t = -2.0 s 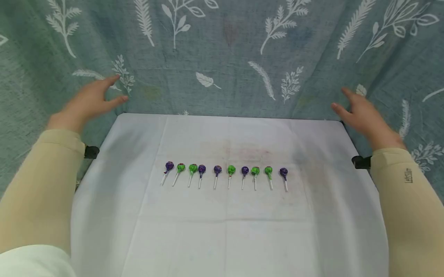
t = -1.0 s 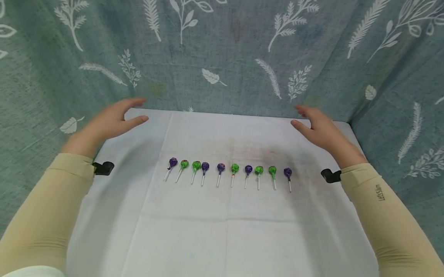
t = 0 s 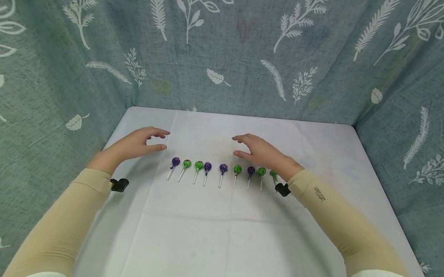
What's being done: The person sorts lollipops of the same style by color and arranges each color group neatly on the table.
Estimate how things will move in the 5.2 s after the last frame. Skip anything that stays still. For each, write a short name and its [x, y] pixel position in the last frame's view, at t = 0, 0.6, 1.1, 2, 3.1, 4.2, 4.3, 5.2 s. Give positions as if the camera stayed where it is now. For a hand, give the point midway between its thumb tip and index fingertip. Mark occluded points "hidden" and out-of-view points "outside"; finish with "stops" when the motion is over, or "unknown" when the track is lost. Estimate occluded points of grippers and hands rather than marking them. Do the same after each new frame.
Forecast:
purple lollipop: [175, 164] [175, 164] [175, 165] [180, 148] [202, 131] stops
purple lollipop: [207, 169] [207, 169] [207, 169] [208, 168] [209, 170] [216, 152] [217, 150] [215, 135]
left hand: [160, 141] [166, 153] [168, 160] [174, 146] [195, 127] stops
right hand: [225, 147] [204, 161] [198, 166] [199, 168] [200, 168] [207, 151] [208, 148] [207, 132]

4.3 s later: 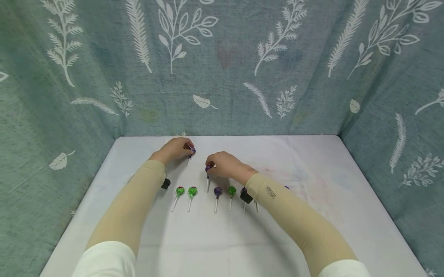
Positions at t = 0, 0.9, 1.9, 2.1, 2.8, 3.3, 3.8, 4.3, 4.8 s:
purple lollipop: [208, 171] [206, 156] stops
left hand: [186, 150] [185, 151] [185, 152] [185, 150] [191, 152] [200, 160] [206, 171] [212, 189] [212, 193]
right hand: [199, 170] [197, 153] [194, 152] [194, 150] [208, 156] [225, 165] [237, 177] [236, 190] [234, 192]

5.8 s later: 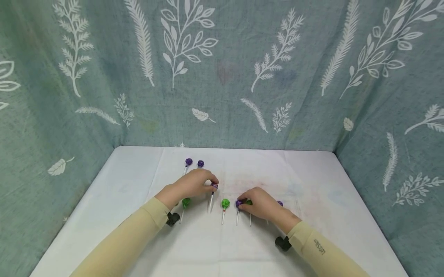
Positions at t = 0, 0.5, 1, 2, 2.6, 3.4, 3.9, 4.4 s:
purple lollipop: [214, 189] [218, 175] [217, 168] stops
purple lollipop: [239, 205] [239, 206] [239, 207] [239, 207] [240, 200] [234, 173] [230, 167] [227, 166]
left hand: [209, 186] [213, 172] [212, 165] [209, 164] stops
right hand: [230, 203] [230, 203] [230, 203] [230, 203] [231, 197] [225, 170] [222, 166] [218, 164]

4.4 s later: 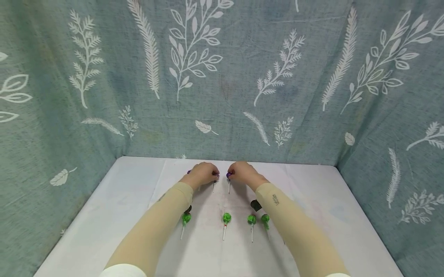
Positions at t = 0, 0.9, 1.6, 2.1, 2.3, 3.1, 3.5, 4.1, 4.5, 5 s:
purple lollipop: [283, 220] [283, 220] [283, 220] [283, 220] [283, 220] [282, 221] [281, 221] [276, 204] [266, 192] [253, 182]
right hand: [220, 175] [220, 174] [246, 186] [261, 199] [266, 205] [271, 217] [271, 216] [266, 200] [256, 188] [244, 179]

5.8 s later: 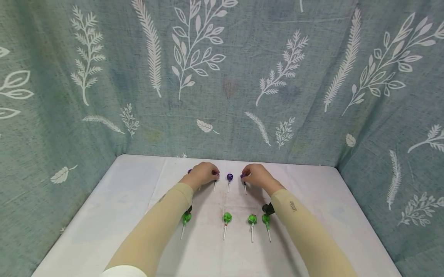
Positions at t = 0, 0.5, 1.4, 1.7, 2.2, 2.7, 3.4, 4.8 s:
purple lollipop: [243, 179] [243, 179] [235, 185] [230, 187] stops
green lollipop: hidden hidden hidden [172, 216] [172, 216] [172, 216] [172, 216] [178, 198]
left hand: [211, 175] [212, 173] [207, 173] [196, 179] [173, 188] [164, 200] [166, 208] [173, 194]
right hand: [234, 176] [233, 175] [218, 177] [207, 183] [194, 195] [184, 208] [176, 215] [178, 216]

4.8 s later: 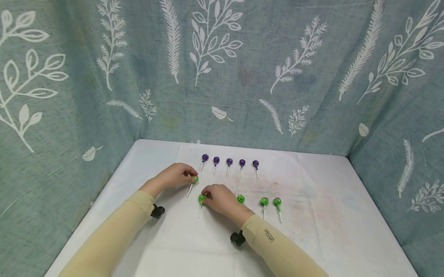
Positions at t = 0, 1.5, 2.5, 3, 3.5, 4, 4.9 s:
green lollipop: [202, 200] [201, 195] [212, 181] stops
left hand: [189, 178] [189, 176] [189, 176] [190, 175] [200, 174] [226, 183] [238, 196]
right hand: [194, 197] [193, 191] [203, 177] [204, 176] [220, 174] [247, 185] [256, 198]

